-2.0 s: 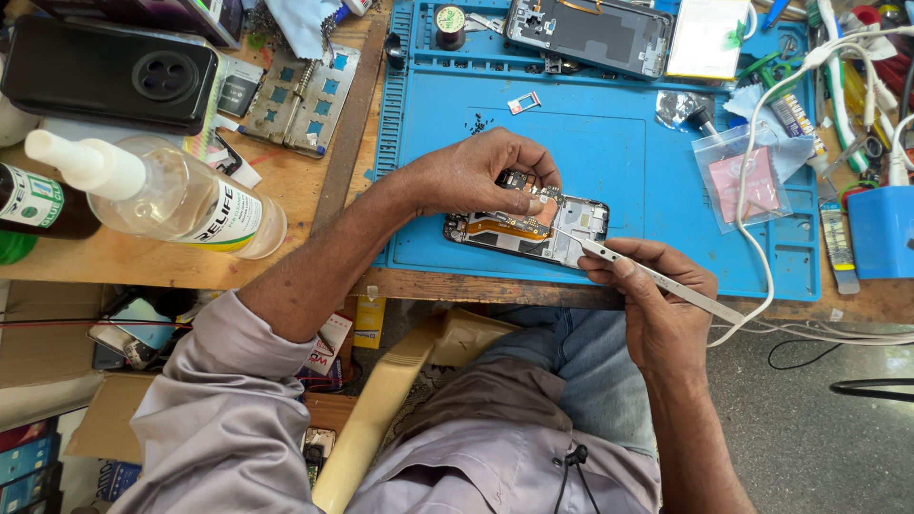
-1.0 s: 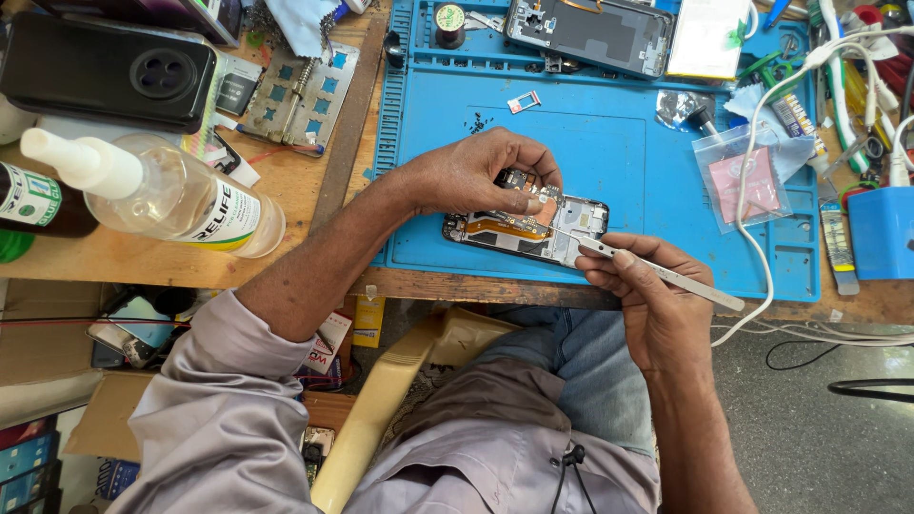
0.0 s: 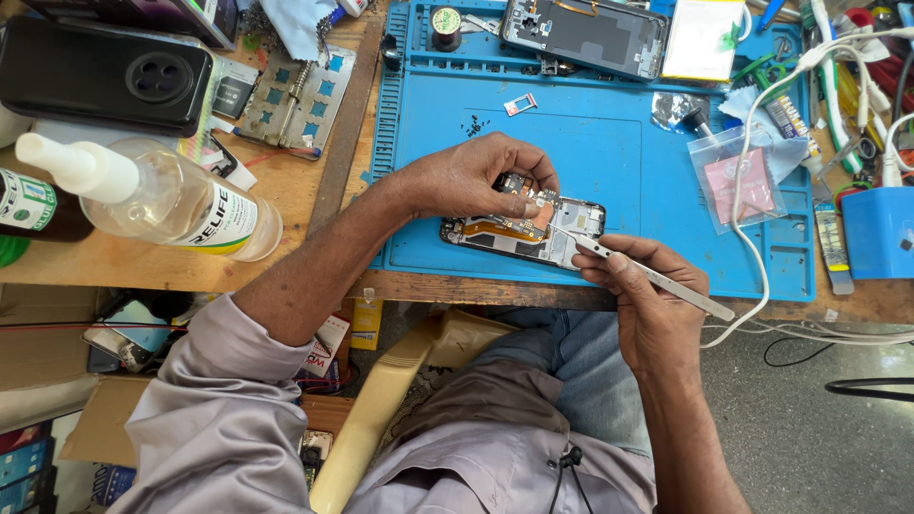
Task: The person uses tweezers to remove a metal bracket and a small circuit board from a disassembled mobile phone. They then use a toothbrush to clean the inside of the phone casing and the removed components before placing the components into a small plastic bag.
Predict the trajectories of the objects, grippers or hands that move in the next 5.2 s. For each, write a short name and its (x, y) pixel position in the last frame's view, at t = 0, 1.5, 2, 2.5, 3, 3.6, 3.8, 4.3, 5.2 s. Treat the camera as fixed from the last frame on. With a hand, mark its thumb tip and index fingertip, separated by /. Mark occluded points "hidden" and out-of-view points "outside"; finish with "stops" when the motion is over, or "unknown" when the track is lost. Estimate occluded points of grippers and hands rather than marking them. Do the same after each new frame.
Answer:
small circuit board with copper patch: (523, 208) (524, 205) (525, 206) (524, 204) (525, 206) (525, 200) (524, 198) (526, 200) (526, 185)
left hand: (534, 222)/(550, 200) (537, 224)/(553, 199) (539, 218)/(553, 194) (533, 221)/(551, 198) (533, 226)/(556, 205) (535, 219)/(556, 194) (536, 216)/(555, 190) (533, 218)/(554, 193) (542, 197)/(562, 170)
right hand: (616, 255)/(607, 238) (617, 252)/(604, 236) (619, 262)/(613, 244) (612, 258)/(610, 235) (616, 250)/(607, 230) (620, 254)/(607, 238) (635, 246)/(627, 226) (616, 245)/(610, 226) (634, 249)/(619, 233)

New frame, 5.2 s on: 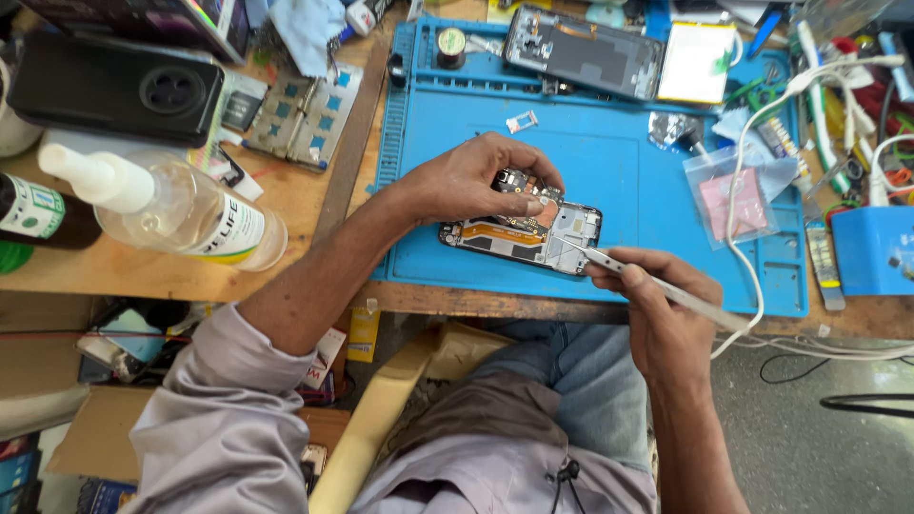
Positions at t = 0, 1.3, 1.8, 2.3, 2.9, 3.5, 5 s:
metal tweezers: (654, 283) (727, 302) (732, 285) (691, 266) (641, 266) (699, 305) (692, 307)
small circuit board with copper patch: (527, 201) (626, 160) stops
phone frame with orange flex cable: (520, 237) (520, 237) (548, 216) (555, 204) (603, 185) (576, 257) (572, 258)
left hand: (543, 213)/(562, 187) (541, 208)/(557, 152) (491, 248)/(529, 176) (503, 219)/(510, 197) (595, 304)/(590, 231) (539, 253)/(524, 232) (538, 254)/(524, 238)
right hand: (633, 264)/(618, 250) (737, 291)/(717, 257) (711, 259)/(716, 235) (660, 242)/(661, 228) (584, 257)/(614, 215) (661, 271)/(648, 226) (602, 278)/(602, 264)

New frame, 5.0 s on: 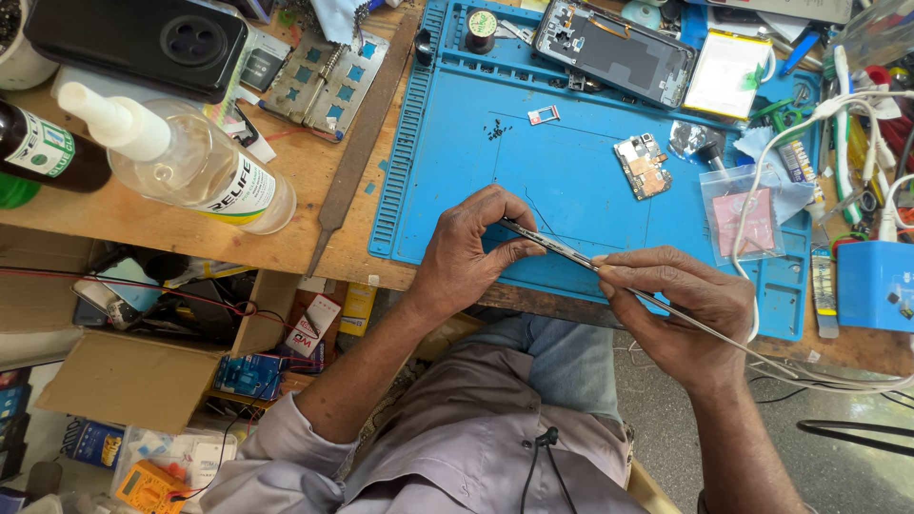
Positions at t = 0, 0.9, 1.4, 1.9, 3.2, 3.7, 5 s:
metal tweezers: (688, 320) (690, 309) (686, 312) (675, 326) (672, 326) (653, 321) (647, 336)
right hand: (604, 282)/(605, 268) (607, 279)/(613, 267) (599, 283)/(603, 268) (595, 285)/(601, 272) (592, 286)/(600, 276) (585, 281)/(590, 271) (587, 282)/(589, 280)

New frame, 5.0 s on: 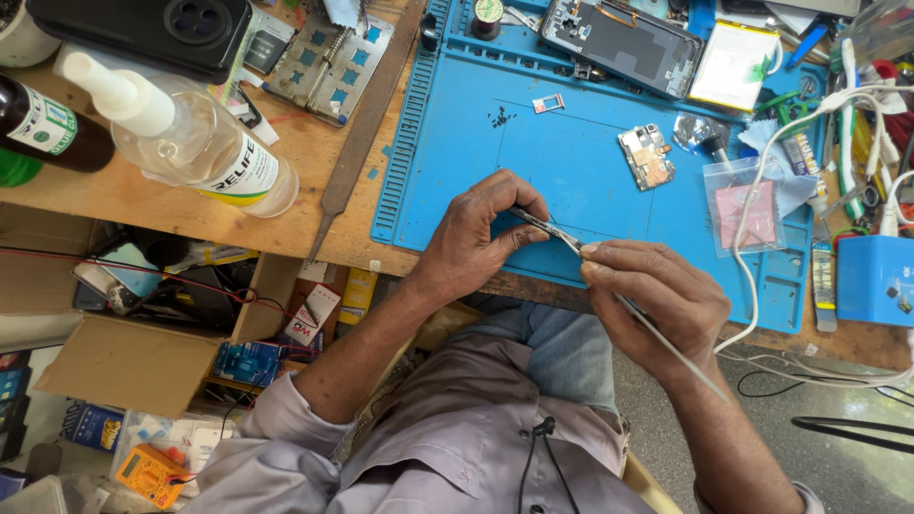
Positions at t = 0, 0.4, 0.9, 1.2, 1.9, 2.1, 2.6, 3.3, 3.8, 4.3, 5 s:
metal tweezers: (646, 323) (649, 295) (671, 318) (662, 322) (741, 290) (746, 269) (664, 212) stops
phone frame with orange flex cable: (574, 244) (574, 244) (579, 247) (576, 247) (572, 246) (556, 235) (562, 226) (573, 229) (563, 224) (571, 228) (559, 231)
white and green toothbrush: (847, 126) (847, 126) (847, 126) (847, 126) (863, 122) (867, 121) (875, 120) outside (690, 270) (701, 261) (624, 255)
left hand: (548, 238)/(542, 220) (546, 238)/(541, 219) (547, 238)/(541, 220) (546, 238)/(540, 221) (531, 230)/(524, 216) (510, 222)/(512, 208) (516, 217)/(519, 205) (531, 221)/(525, 204) (534, 224)/(527, 210) stops
right hand: (587, 270)/(589, 267) (592, 263)/(596, 254) (602, 270)/(607, 262) (594, 271)/(600, 263) (645, 257)/(649, 244) (670, 245)/(689, 223) (846, 124)/(864, 110) (895, 179)/(900, 115) (641, 260)/(614, 222) (666, 250)/(642, 228) (602, 254)/(566, 229)

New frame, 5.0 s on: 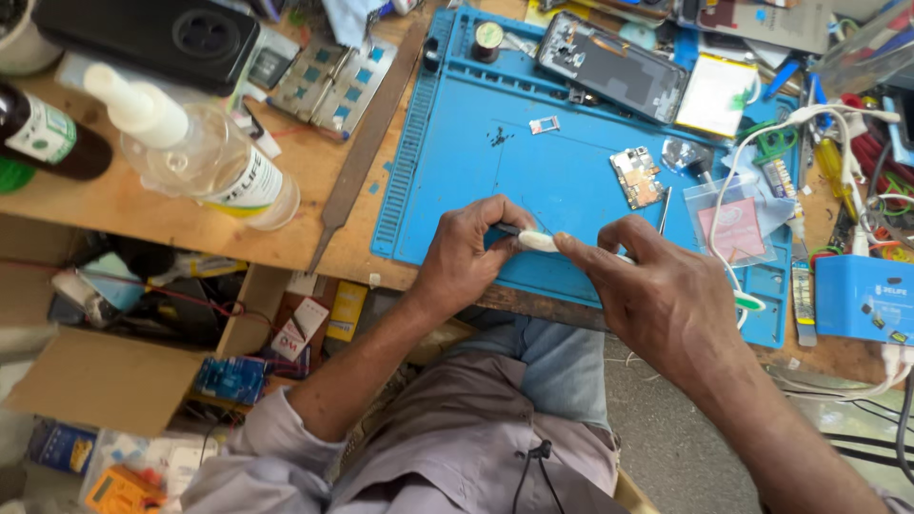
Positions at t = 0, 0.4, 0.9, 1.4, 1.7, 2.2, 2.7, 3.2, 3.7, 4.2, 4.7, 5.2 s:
metal tweezers: (664, 217) (664, 217) (664, 217) (664, 217) (664, 217) (664, 217) (788, 266) (688, 296) (653, 310) (650, 317) stops
phone frame with orange flex cable: (560, 247) (560, 246) (557, 243) (561, 247) (547, 244) (562, 233) (573, 232) (554, 217) (563, 214) stops
white and green toothbrush: (636, 268) (657, 276) (667, 283) (647, 277) (630, 279) (820, 200) (798, 249) stops
left hand: (530, 241)/(526, 229) (529, 240)/(527, 226) (535, 237)/(530, 227) (526, 242)/(526, 228) (525, 242)/(523, 227) (526, 239)/(518, 230) (533, 244)/(524, 230) (528, 256)/(518, 243) (531, 256)/(551, 209) (534, 262)/(552, 215) stops
right hand: (603, 270)/(569, 246) (606, 271)/(572, 246) (614, 268)/(585, 239) (596, 275)/(571, 250) (583, 276)/(557, 244) (761, 234)/(777, 233) (749, 266)/(747, 265) (604, 258)/(618, 249) (575, 274)/(592, 270) (572, 275)/(587, 272) stops

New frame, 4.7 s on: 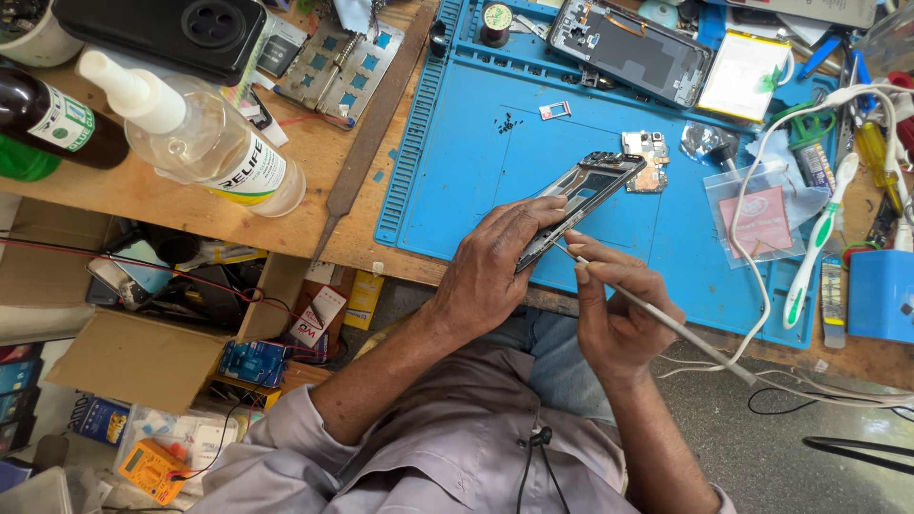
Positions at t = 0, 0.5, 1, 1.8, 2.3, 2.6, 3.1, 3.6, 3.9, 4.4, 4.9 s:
metal tweezers: (657, 314) (659, 314) (640, 330) (670, 302) (770, 316) (685, 288) (666, 279) (658, 284) (651, 288) (643, 287) (682, 277)
left hand: (544, 253)/(560, 209) (540, 253)/(560, 211) (542, 254)/(559, 211) (558, 247)/(553, 157) (558, 219)/(563, 196) (564, 214)/(565, 191) stops
right hand: (577, 269)/(594, 268) (577, 267)/(594, 269) (577, 265)/(590, 265) (617, 243)/(641, 207) (719, 265)/(714, 221) (634, 252)/(649, 235) (611, 236)/(624, 226) (608, 235)/(622, 230) (604, 238)/(615, 231) (610, 238)/(622, 228) (623, 234)/(636, 223)

